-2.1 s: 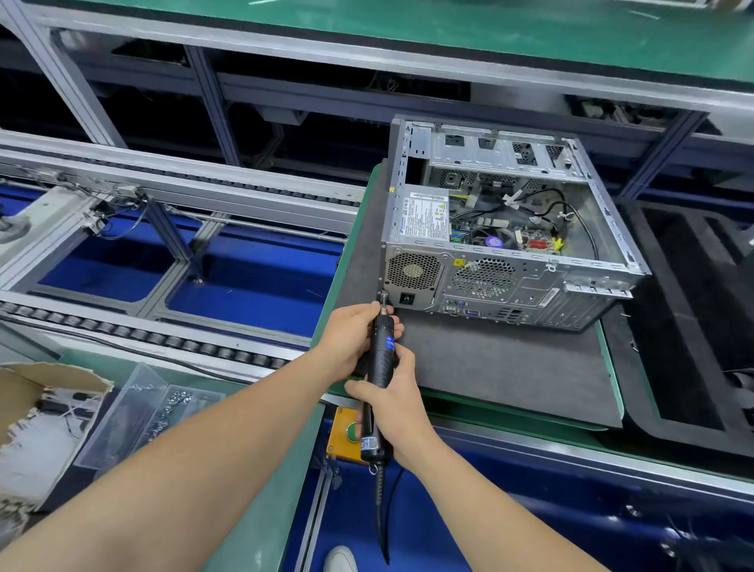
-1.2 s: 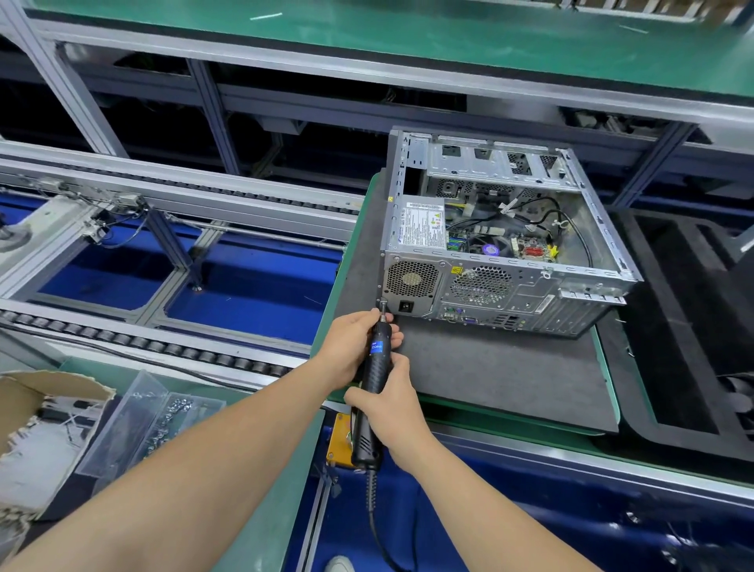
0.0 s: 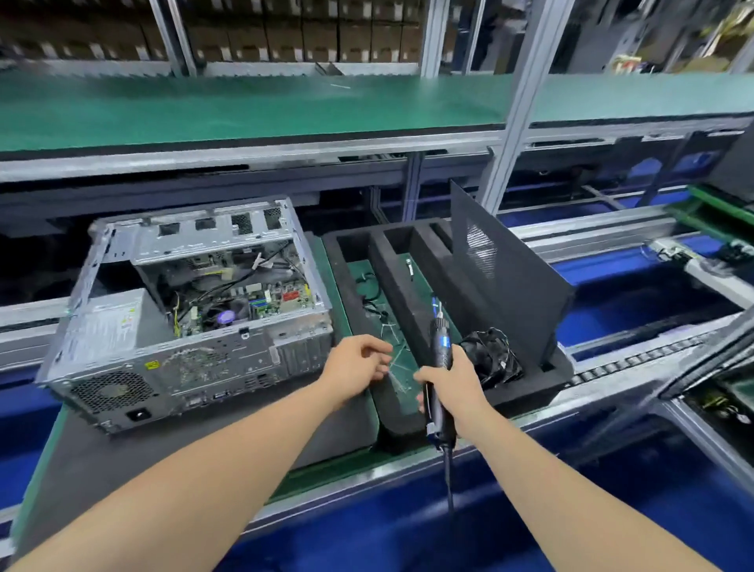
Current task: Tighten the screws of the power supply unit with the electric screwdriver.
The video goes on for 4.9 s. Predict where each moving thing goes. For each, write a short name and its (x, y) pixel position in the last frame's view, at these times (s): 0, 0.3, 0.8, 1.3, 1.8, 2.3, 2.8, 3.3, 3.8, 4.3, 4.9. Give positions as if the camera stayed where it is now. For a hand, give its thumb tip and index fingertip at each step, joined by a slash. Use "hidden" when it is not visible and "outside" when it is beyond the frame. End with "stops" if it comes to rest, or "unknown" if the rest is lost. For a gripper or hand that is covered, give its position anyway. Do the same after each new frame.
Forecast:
black electric screwdriver: (442, 377) (452, 351) (451, 345) (451, 345) (453, 349) (453, 347) (425, 327) (348, 353) (197, 484) (172, 525) (184, 529)
left hand: (372, 361)/(389, 356) (379, 345)/(392, 342) (400, 366)/(404, 366) (407, 341)/(410, 339) (407, 357)/(411, 357) (400, 371)/(402, 367) (398, 243)/(403, 245) (302, 253)/(310, 258) (164, 369)/(171, 371) (165, 436)/(172, 429) (174, 440)/(169, 418)
right hand: (417, 379)/(431, 363) (433, 348)/(452, 316) (436, 350)/(440, 323) (435, 349)/(440, 322) (437, 352)/(443, 325) (439, 351)/(443, 325) (406, 339)/(410, 286) (328, 374)/(321, 303) (154, 540)/(167, 433) outside/(154, 474) (133, 562)/(159, 471)

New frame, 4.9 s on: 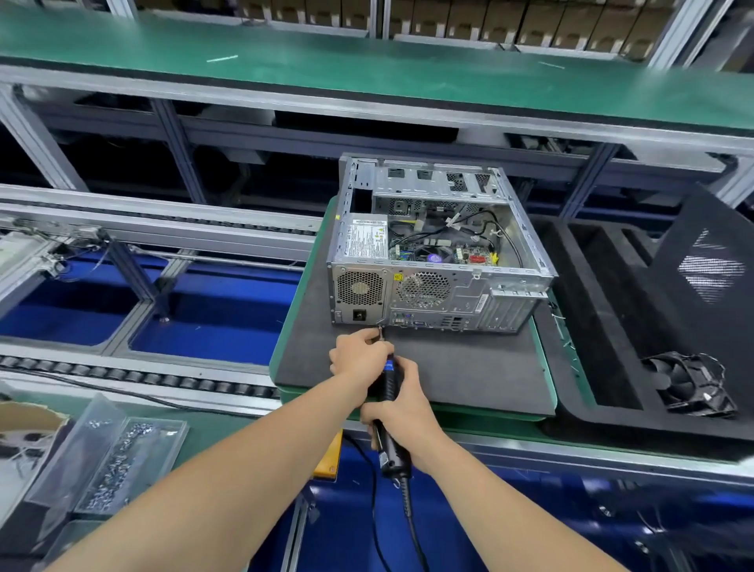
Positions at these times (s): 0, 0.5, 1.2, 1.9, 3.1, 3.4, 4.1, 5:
black electric screwdriver: (389, 415) (383, 413) (401, 439) (417, 541) (385, 523) (383, 520) (377, 517) (417, 510)
open metal computer case: (434, 244) (434, 244) (434, 252) (436, 293) stops
left hand: (387, 344)/(380, 326) (384, 340)/(377, 325) (440, 277)/(411, 279) (436, 339)/(420, 337) (381, 411)/(386, 408) (377, 411)/(386, 404) (372, 404)/(394, 413) (371, 360)/(385, 393)
right hand: (362, 420)/(381, 363) (360, 421)/(379, 362) (369, 454)/(393, 385) (377, 541)/(399, 448) (359, 533)/(383, 442) (358, 533)/(383, 439) (354, 530)/(380, 439) (394, 472)/(408, 462)

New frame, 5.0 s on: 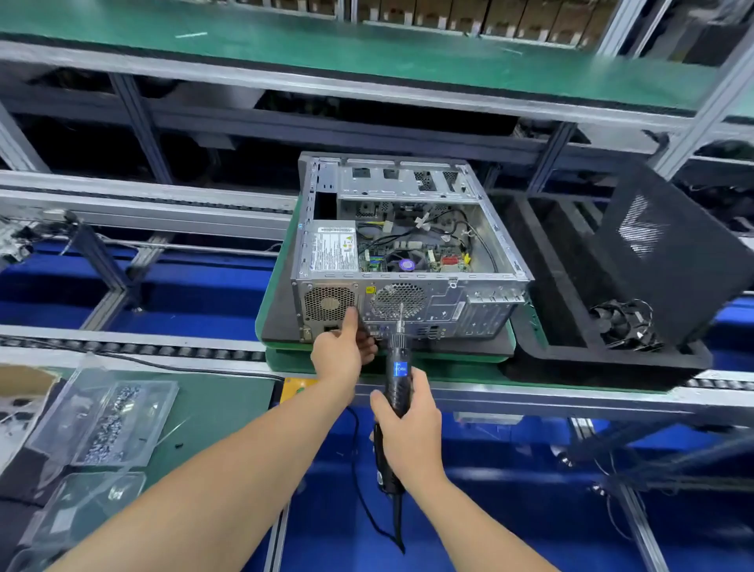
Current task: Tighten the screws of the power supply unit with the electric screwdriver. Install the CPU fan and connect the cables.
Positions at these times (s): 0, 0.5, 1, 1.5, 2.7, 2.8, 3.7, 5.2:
black electric screwdriver: (395, 408) (454, 287) (453, 258) (372, 312) (174, 484) (178, 482) (182, 437) hidden
open metal computer case: (403, 250) (396, 241) (395, 229) stops
black square cooling fan: (624, 324) (624, 324) (624, 324) (624, 324) (624, 324) (624, 324) (624, 324) (638, 285)
left hand: (351, 309)/(364, 339) (347, 296)/(353, 318) (345, 272)/(349, 300) (355, 292)/(375, 300) (195, 462)/(184, 442) (199, 460)/(187, 440) (290, 328)/(293, 326) (657, 301)/(635, 259)
right hand: (375, 396)/(387, 385) (435, 274)/(458, 262) (430, 256)/(446, 246) (339, 282)/(342, 281) (209, 470)/(208, 455) (214, 469)/(211, 454) (302, 341)/(293, 336) (674, 287)/(655, 301)

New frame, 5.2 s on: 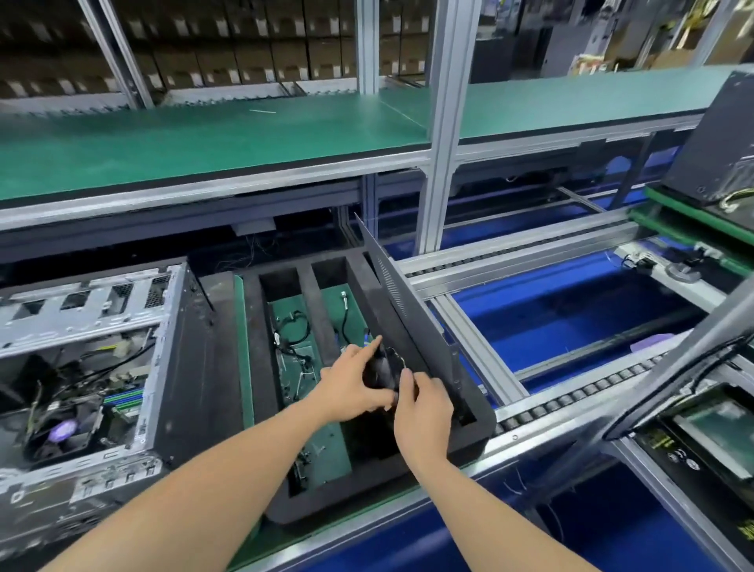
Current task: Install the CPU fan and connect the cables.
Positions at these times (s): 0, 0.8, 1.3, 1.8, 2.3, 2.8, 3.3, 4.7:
black square cooling fan: (384, 372) outside outside outside outside (23, 463) (6, 480) (7, 483)
left hand: (396, 393)/(380, 335) outside/(13, 316) outside outside outside (14, 457)/(10, 440) (18, 446)/(4, 444) (21, 447)/outside
right hand: (408, 371)/(399, 390) (126, 319)/(133, 329) (45, 321)/(62, 295) (74, 355)/(76, 332) (121, 415)/(103, 424) (144, 435)/(126, 450) (133, 452)/(132, 454) (128, 462)/(119, 481)

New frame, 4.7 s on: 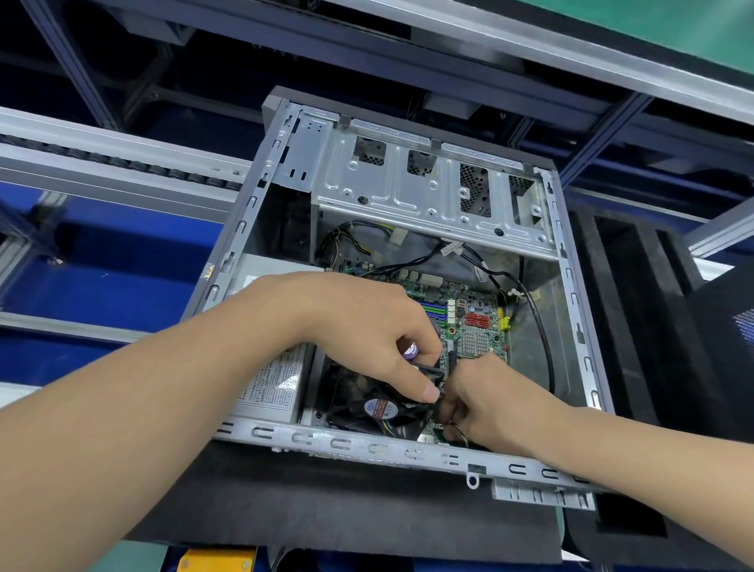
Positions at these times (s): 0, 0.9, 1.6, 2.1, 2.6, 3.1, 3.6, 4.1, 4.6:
black square cooling fan: (382, 403) (383, 402) (404, 393) (408, 405) (400, 398) (386, 395) (393, 399) (381, 396) (391, 393)
left hand: (440, 390)/(393, 357) (441, 392)/(398, 367) (432, 412)/(416, 402) (391, 424)/(396, 435) (377, 417)/(382, 427) (402, 408)/(410, 422) (385, 411)/(387, 424) (418, 407)/(400, 423) (434, 379)/(423, 395)
right hand: (455, 414)/(438, 427) (454, 416)/(448, 417) (463, 397)/(453, 399) (445, 439)/(441, 442) (427, 427)/(419, 429) (425, 413)/(423, 420) (427, 420)/(424, 421) (429, 406)/(424, 414) (442, 383)/(433, 400)

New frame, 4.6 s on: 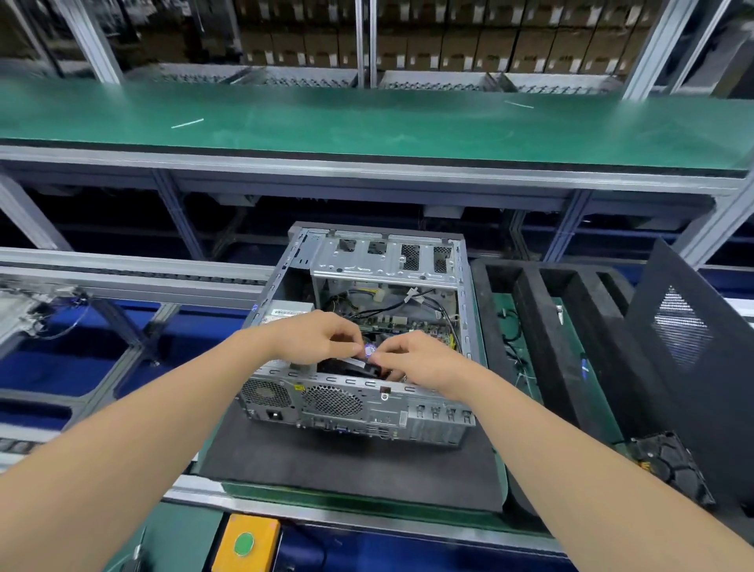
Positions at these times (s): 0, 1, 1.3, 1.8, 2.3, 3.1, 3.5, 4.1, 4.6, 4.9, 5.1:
left hand: (362, 346)/(360, 358) (388, 325)/(395, 329) (446, 314)/(459, 312) (544, 344)/(580, 340) (488, 381)/(514, 377) (480, 373)/(501, 368) (477, 374)/(498, 367) (476, 377)/(497, 369) (483, 380)/(505, 374) (500, 380)/(513, 379) (497, 382)/(510, 379)
right hand: (370, 351)/(368, 363) (399, 337)/(393, 332) (462, 323)/(452, 317) (608, 387)/(596, 379) (596, 409)/(587, 400) (548, 409)/(536, 406) (496, 463)/(502, 441) (525, 419)/(522, 416) (537, 396)/(531, 396) (537, 410)/(530, 410) (546, 407)/(526, 403)

